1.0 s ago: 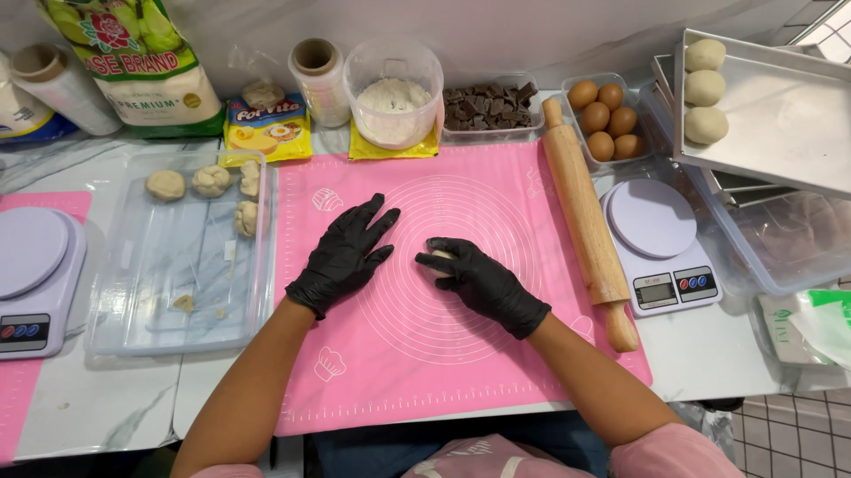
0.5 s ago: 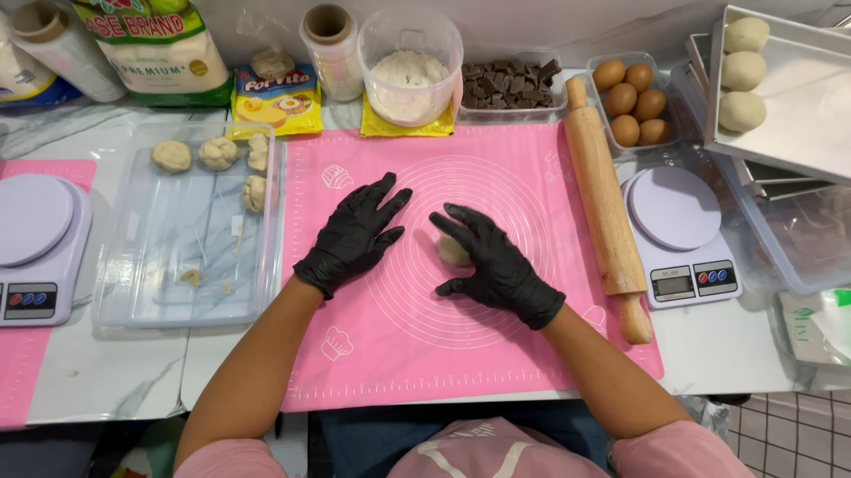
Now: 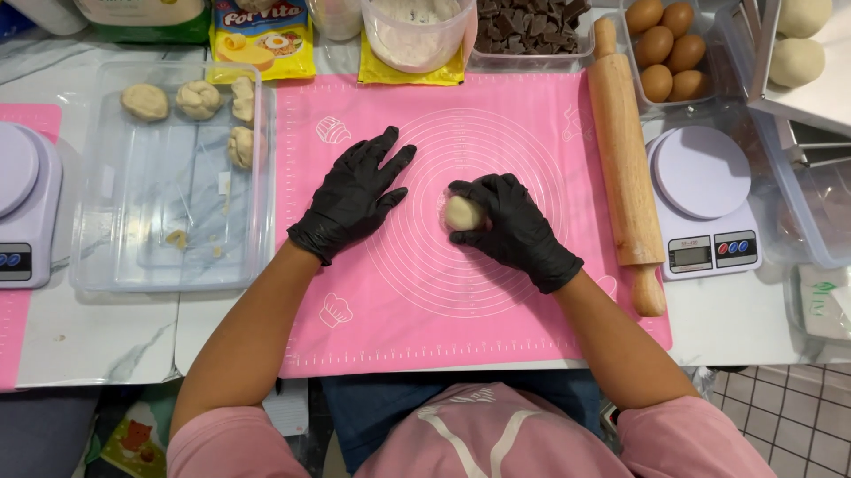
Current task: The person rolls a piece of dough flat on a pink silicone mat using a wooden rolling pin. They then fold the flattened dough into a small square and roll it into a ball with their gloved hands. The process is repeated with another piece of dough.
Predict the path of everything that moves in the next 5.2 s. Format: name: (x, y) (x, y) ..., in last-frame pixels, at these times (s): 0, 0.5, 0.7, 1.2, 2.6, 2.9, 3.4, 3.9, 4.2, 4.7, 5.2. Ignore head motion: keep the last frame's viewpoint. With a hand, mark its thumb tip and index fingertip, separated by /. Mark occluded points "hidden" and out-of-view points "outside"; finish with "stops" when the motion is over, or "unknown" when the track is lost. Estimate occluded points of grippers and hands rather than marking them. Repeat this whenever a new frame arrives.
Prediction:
left hand: (403, 190)/(415, 148) (403, 189)/(416, 148) (404, 189)/(416, 147) (404, 190)/(416, 148) (412, 195)/(420, 149) (413, 195)/(421, 148) (422, 186)/(426, 137) (475, 144)/(462, 105) (465, 137)/(456, 102) (453, 141)/(464, 109) (422, 144)/(440, 104)
right hand: (450, 244)/(454, 187) (455, 244)/(458, 184) (459, 244)/(454, 184) (455, 243)/(455, 186) (438, 229)/(425, 193) (443, 227)/(429, 188) (504, 170)/(489, 141) (519, 160)/(492, 137) (515, 132)/(481, 123) (519, 139)/(488, 119) (537, 144)/(489, 118)

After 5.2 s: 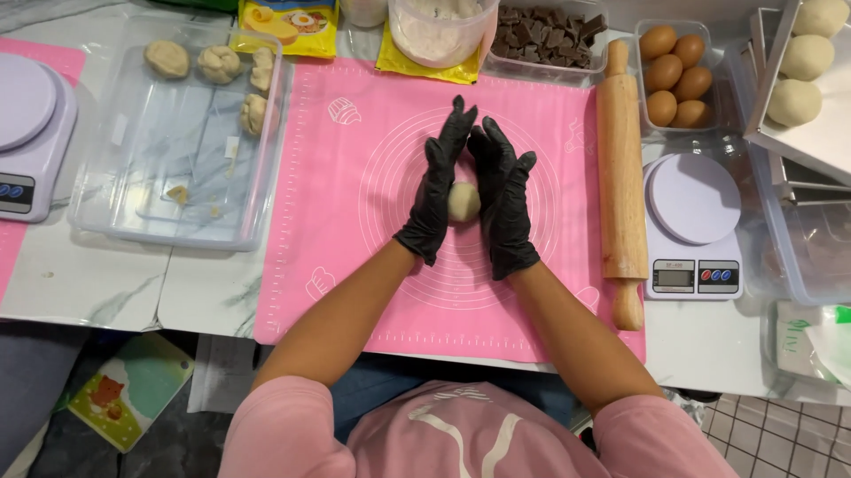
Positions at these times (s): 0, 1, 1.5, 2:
round pale dough ball: (463, 202) (451, 204) (445, 203) (449, 193)
left hand: (422, 134)/(444, 100) (358, 130)/(373, 90) (357, 134)/(383, 92) (397, 130)/(425, 95)
right hand: (532, 150)/(490, 120) (433, 229)/(441, 182) (427, 221)/(422, 195) (443, 206)/(457, 148)

